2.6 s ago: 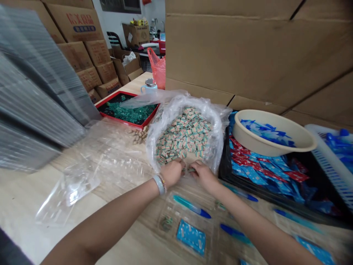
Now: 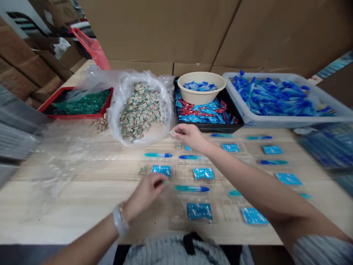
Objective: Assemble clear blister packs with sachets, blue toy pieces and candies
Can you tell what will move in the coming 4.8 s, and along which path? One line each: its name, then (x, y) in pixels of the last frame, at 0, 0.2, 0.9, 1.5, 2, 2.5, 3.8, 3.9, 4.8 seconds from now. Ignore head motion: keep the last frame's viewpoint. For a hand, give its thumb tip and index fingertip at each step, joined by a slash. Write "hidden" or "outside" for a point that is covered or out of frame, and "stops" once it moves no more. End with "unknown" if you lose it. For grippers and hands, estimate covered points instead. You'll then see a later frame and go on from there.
small stack of beige-green sachets: (164, 183) (180, 215) (177, 213) (177, 214) (173, 213) (172, 216) (175, 214) (175, 214) hidden
small stack of beige-green sachets: (173, 133) (193, 157) (182, 168) (183, 173) stops
left hand: (164, 180)/(167, 178) (181, 218)/(186, 217) (176, 219)/(181, 219) (174, 215)/(178, 215) (170, 216)/(176, 214) (173, 223)/(177, 214) (181, 188)/(182, 179) (182, 183)/(183, 175) (129, 139)/(128, 140)
right hand: (170, 135)/(172, 135) (193, 161)/(194, 161) (187, 175)/(184, 174) (190, 175)/(189, 176) (181, 213)/(178, 215) (179, 212)/(178, 216) (189, 173)/(187, 177) (187, 173)/(186, 177) (139, 136)/(142, 136)

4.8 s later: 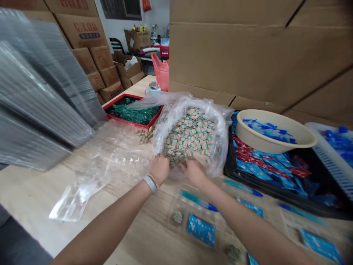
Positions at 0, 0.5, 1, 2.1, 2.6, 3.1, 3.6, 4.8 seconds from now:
small stack of beige-green sachets: hidden (182, 164) (187, 169) (188, 166) (184, 165) (180, 160) (182, 163) (188, 168)
left hand: (171, 164)/(168, 164) (174, 168)/(174, 164) (176, 169)/(178, 169) (174, 163)/(176, 162) (174, 163)/(175, 164) (169, 167)/(175, 156) (171, 167)/(172, 168) (175, 164)/(179, 167)
right hand: (182, 165)/(183, 165) (184, 168)/(180, 165) (189, 171)/(182, 170) (189, 168)/(184, 170) (185, 166)/(179, 167) (181, 165)/(174, 165) (188, 167)/(180, 164) (193, 171)/(185, 171)

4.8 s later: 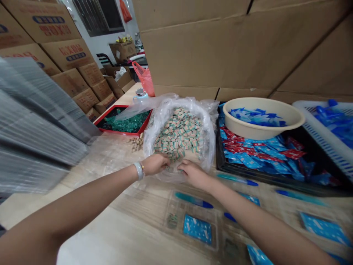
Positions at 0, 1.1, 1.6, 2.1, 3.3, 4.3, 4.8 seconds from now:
small stack of beige-green sachets: (168, 163) (171, 166) (175, 166) (177, 167) (173, 167) (175, 162) (200, 170)
small stack of beige-green sachets: (180, 169) (183, 168) (184, 169) (184, 171) (184, 161) (181, 161) (212, 162)
left hand: (165, 168)/(170, 169) (171, 171)/(173, 167) (175, 170)/(178, 167) (179, 171)/(182, 173) (172, 169)/(177, 170) (177, 165)/(180, 164) (175, 165)/(179, 163)
right hand: (184, 172)/(177, 173) (183, 171)/(180, 171) (187, 172)/(180, 173) (187, 174)/(181, 176) (185, 164)/(178, 163) (184, 164)/(181, 163) (184, 168)/(182, 168)

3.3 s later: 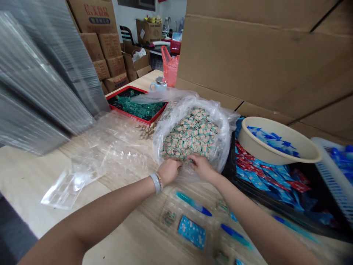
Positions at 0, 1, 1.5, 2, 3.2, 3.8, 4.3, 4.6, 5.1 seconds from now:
small stack of beige-green sachets: (180, 164) (184, 161) (210, 176) (250, 199) (305, 250) (299, 247) (301, 250) (316, 264) (316, 264)
small stack of beige-green sachets: (191, 161) (186, 160) (218, 168) (274, 181) outside outside outside outside outside
left hand: (179, 167)/(182, 168) (184, 164)/(186, 164) (182, 163)/(184, 162) (250, 201)/(242, 191) (303, 253)/(305, 251) (299, 250)/(297, 249) (304, 254)/(300, 250) outside outside
right hand: (192, 165)/(185, 162) (191, 164)/(187, 163) (191, 169)/(188, 168) (290, 198)/(279, 191) outside outside outside outside outside

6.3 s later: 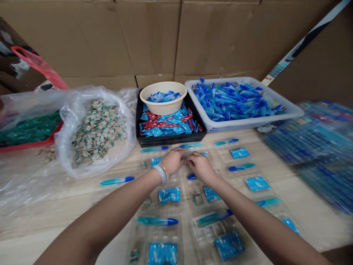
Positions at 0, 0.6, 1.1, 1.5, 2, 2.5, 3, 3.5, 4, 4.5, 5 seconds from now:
small stack of beige-green sachets: hidden hidden hidden (92, 157) (91, 159) (92, 158) (100, 158) (98, 157) (94, 156) (101, 157) (100, 161)
small stack of beige-green sachets: hidden hidden hidden (100, 154) (101, 154) (100, 155) (106, 156) (107, 155) (109, 152) (112, 154) (114, 156)
left hand: (183, 161)/(183, 160) (123, 154)/(125, 159) (93, 162)/(92, 158) (93, 162)/(93, 159) (92, 161)/(96, 161) (90, 161)/(97, 154) (96, 161)/(103, 158) (97, 160)/(102, 157) (93, 159)/(99, 156) (100, 160)/(103, 159) (100, 163)/(104, 162)
right hand: (189, 161)/(187, 165) (141, 152)/(144, 157) (103, 154)/(102, 157) (102, 156)/(99, 157) (104, 158)/(99, 157) (105, 156)/(98, 156) (108, 156)/(104, 157) (108, 156)/(107, 156) (111, 154)/(107, 157) (113, 155)/(110, 157) (114, 157)/(112, 158)

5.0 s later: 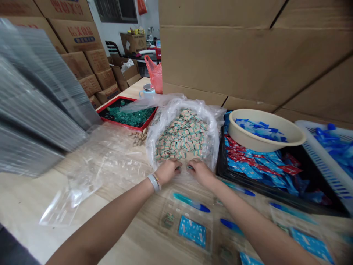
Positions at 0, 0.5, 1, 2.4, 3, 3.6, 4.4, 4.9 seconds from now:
small stack of beige-green sachets: (179, 168) (178, 167) (177, 165) (175, 162) (170, 161) (178, 162) (178, 161) (184, 162)
small stack of beige-green sachets: (189, 168) (191, 167) (186, 154) (189, 160) (180, 159) (187, 166) (189, 166) (191, 166)
left hand: (180, 171)/(182, 170) (178, 168)/(182, 168) (177, 169)/(177, 168) (175, 167)/(177, 165) (170, 163)/(174, 162) (176, 167)/(179, 165) (179, 164)/(181, 162) (183, 166)/(184, 162)
right hand: (190, 169)/(187, 169) (192, 168)/(187, 169) (188, 159)/(181, 154) (189, 162)/(184, 161) (181, 162)/(177, 160) (190, 169)/(184, 166) (190, 168)/(187, 168) (191, 169)/(187, 167)

